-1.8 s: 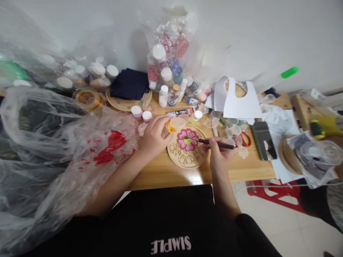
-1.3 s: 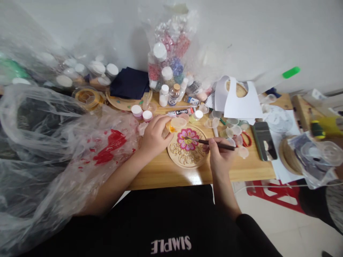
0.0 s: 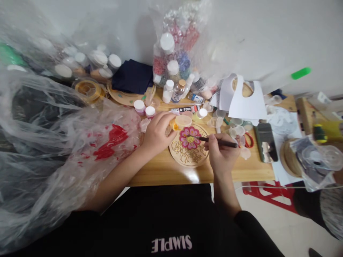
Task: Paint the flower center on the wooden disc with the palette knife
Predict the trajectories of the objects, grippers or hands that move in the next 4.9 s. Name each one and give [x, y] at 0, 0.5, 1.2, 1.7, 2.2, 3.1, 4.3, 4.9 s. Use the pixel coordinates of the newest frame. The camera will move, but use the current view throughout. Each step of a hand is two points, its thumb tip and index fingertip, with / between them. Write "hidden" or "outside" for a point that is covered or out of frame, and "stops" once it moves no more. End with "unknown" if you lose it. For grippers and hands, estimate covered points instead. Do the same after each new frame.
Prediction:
dark-handled palette knife: [214, 141] [215, 140] [213, 140] [213, 140] [214, 142] [215, 142] [213, 141] [240, 134]
right hand: [209, 135]/[207, 140] [212, 134]/[209, 140] [209, 134]/[207, 140] [209, 134]/[207, 140] [211, 136]/[208, 141] [212, 136]/[209, 142] [210, 135]/[207, 141] [252, 123]/[242, 136]

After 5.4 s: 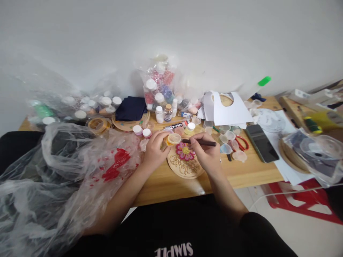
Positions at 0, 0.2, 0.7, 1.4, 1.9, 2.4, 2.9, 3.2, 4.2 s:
dark-handled palette knife: [194, 142] [194, 141] [194, 139] [195, 144] [196, 140] [195, 138] [200, 139] [210, 143] [207, 144]
right hand: [190, 139]/[189, 142] [190, 138]/[190, 141] [192, 133]/[193, 139] [190, 143]/[189, 142] [194, 135]/[194, 140] [194, 131]/[196, 139] [204, 132]/[206, 140] [211, 137]/[213, 144] [205, 139]/[206, 144]

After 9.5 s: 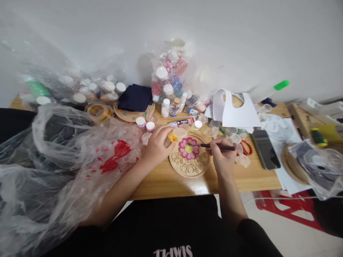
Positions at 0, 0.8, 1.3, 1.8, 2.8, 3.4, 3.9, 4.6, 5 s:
dark-handled palette knife: [212, 146] [218, 140] [214, 135] [213, 135] [204, 134] [206, 132] [208, 135] [207, 134] [206, 132]
small flip-lid cup of yellow paint: [174, 137] [174, 136] [174, 132] [178, 133] [179, 135] stops
left hand: [171, 138]/[175, 130] [172, 137]/[175, 131] [174, 136]/[175, 128] [176, 135]/[182, 127] [177, 136]/[181, 128] stops
right hand: [210, 142]/[210, 147] [219, 133]/[220, 140] [219, 128]/[217, 133] [215, 129]/[210, 136] [206, 129]/[203, 135] [209, 126]/[207, 133] [210, 130]/[206, 135] [209, 128]/[205, 134] [210, 125]/[207, 133]

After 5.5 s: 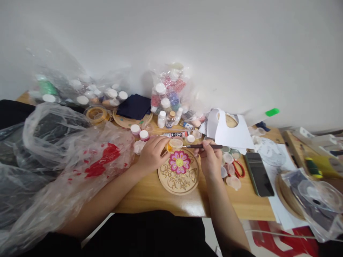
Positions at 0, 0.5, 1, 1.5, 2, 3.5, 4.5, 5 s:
dark-handled palette knife: [198, 146] [197, 147] [199, 147] [196, 150] [197, 149] [202, 152] [201, 152] [203, 149]
right hand: [203, 140]/[202, 147] [202, 140]/[201, 148] [204, 141]/[203, 148] [197, 145]/[196, 149] [200, 143]/[198, 150] [202, 146]/[201, 152] [201, 146]/[200, 152] [210, 142]/[210, 149]

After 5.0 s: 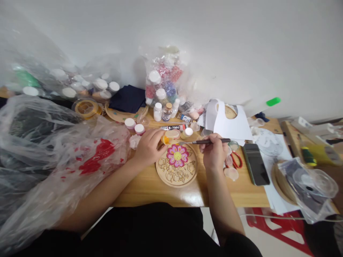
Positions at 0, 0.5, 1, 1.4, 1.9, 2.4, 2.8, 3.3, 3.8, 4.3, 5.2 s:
dark-handled palette knife: [201, 142] [193, 143] [194, 141] [192, 142] [192, 143] [191, 145] [191, 144] [193, 143] [194, 140] [193, 141] [200, 145]
right hand: [209, 134]/[208, 141] [195, 138]/[193, 141] [196, 137]/[194, 142] [195, 137]/[192, 142] [194, 138]/[191, 143] [190, 143]/[190, 145] [191, 140]/[190, 145] [195, 138]/[193, 144] [199, 133]/[196, 141] [197, 134]/[195, 141] [200, 138]/[199, 144]

